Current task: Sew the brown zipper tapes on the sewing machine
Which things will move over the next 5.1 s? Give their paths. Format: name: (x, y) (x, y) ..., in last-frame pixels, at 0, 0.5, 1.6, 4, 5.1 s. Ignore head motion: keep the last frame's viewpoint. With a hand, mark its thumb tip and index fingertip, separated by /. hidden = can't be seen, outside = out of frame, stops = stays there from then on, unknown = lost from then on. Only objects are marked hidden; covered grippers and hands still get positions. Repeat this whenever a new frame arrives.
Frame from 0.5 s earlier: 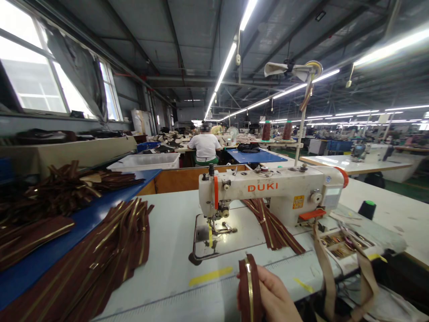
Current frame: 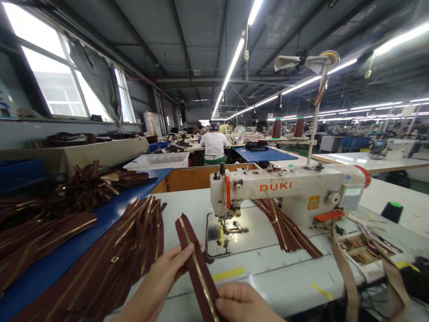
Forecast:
brown zipper tape with gold teeth: (200, 273) (220, 252) (221, 249) (224, 239) (225, 239)
left hand: (199, 246)/(201, 253) (217, 218)/(214, 210) (216, 249)/(223, 240) (224, 242)/(228, 234) (226, 245)/(229, 235)
right hand: (216, 299)/(207, 311) (226, 253)/(227, 258) (226, 250)/(224, 253) (224, 218)/(222, 220) (225, 218)/(223, 220)

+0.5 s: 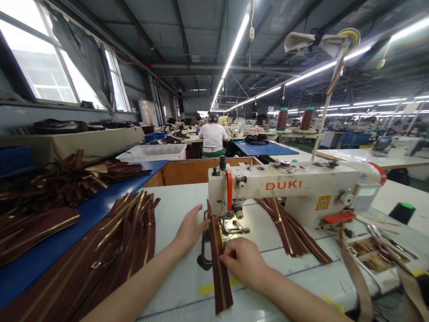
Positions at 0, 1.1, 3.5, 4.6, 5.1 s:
brown zipper tape with gold teeth: (219, 258) (219, 253) (222, 241) stops
left hand: (215, 218)/(211, 209) (214, 253)/(222, 242) (222, 245)/(227, 236) (225, 248)/(228, 237) (224, 257)/(228, 243)
right hand: (225, 258)/(226, 264) (225, 255)/(223, 258) (223, 218)/(220, 219) stops

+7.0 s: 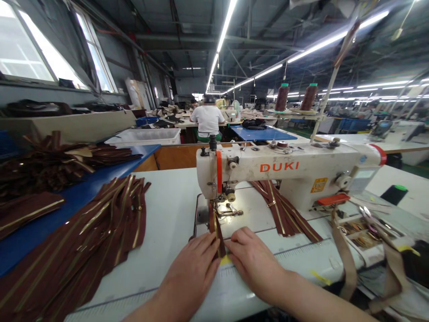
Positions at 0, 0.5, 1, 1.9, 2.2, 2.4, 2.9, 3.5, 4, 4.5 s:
brown zipper tape with gold teeth: (215, 225) (215, 229) (215, 228) (214, 227) (215, 226) (214, 223) (213, 221) (212, 211) (212, 207) (212, 206)
left hand: (216, 258)/(221, 242) (214, 267)/(225, 259) (210, 272)/(224, 263) (215, 271)/(226, 260) (216, 271)/(226, 259) (215, 273)/(225, 259) (214, 266)/(224, 252) (215, 242)/(220, 229) (214, 234)/(217, 220) (212, 230)/(216, 219)
right hand: (231, 252)/(226, 256) (229, 260)/(223, 264) (228, 263)/(225, 267) (221, 232)/(220, 233) (220, 235)/(225, 241) (219, 238)/(225, 244) (221, 235)/(224, 240) (218, 223)/(221, 227) stops

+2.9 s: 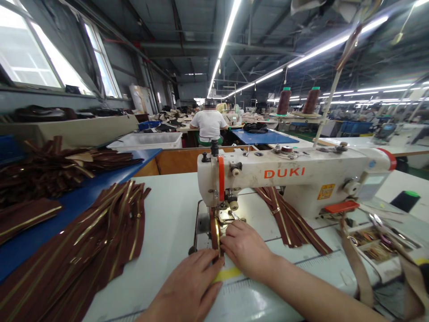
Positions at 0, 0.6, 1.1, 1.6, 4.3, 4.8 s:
brown zipper tape with gold teeth: (215, 230) (214, 218) (214, 214) (214, 213) (144, 302) (128, 304)
left hand: (216, 281)/(226, 264) (217, 253)/(222, 238) (216, 244)/(219, 228) (214, 239)/(218, 227) outside (184, 273)/(204, 260)
right hand: (223, 245)/(227, 250) (220, 231)/(224, 236) (222, 231)/(223, 234) (223, 230)/(223, 234) (212, 259)/(221, 248) (204, 236)/(209, 236)

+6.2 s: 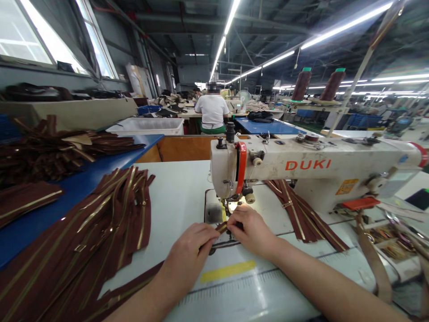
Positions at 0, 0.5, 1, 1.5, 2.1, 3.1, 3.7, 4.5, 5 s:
brown zipper tape with gold teeth: (157, 271) (158, 270) (156, 272) (221, 290) (218, 291) (228, 284) (231, 274) (229, 265) (231, 261)
left hand: (210, 237)/(221, 239) (207, 242)/(223, 235) (205, 244)/(222, 235) (222, 244)/(228, 251) (211, 251)/(230, 240) (221, 237)/(231, 229) (224, 228)/(234, 223) (219, 232)/(232, 224) (221, 228)/(233, 220)
right hand: (230, 224)/(229, 233) (230, 225)/(229, 231) (229, 224)/(229, 229) (228, 223)/(229, 226) (228, 222)/(228, 226) (235, 235)/(232, 237) (234, 230)/(234, 233) stops

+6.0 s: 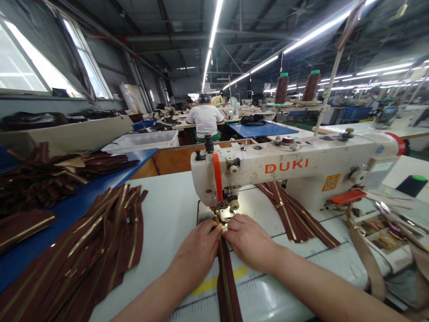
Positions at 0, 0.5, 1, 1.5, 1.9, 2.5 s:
left hand: (215, 236)/(224, 233) (215, 236)/(224, 230) (232, 315)/(244, 294) (238, 307)/(244, 294) (237, 306)/(246, 293) (223, 280)/(237, 278)
right hand: (226, 239)/(227, 242) (226, 236)/(226, 238) (240, 264)/(236, 275) (240, 272)/(236, 286) (237, 274)/(230, 278) (235, 285)/(232, 280)

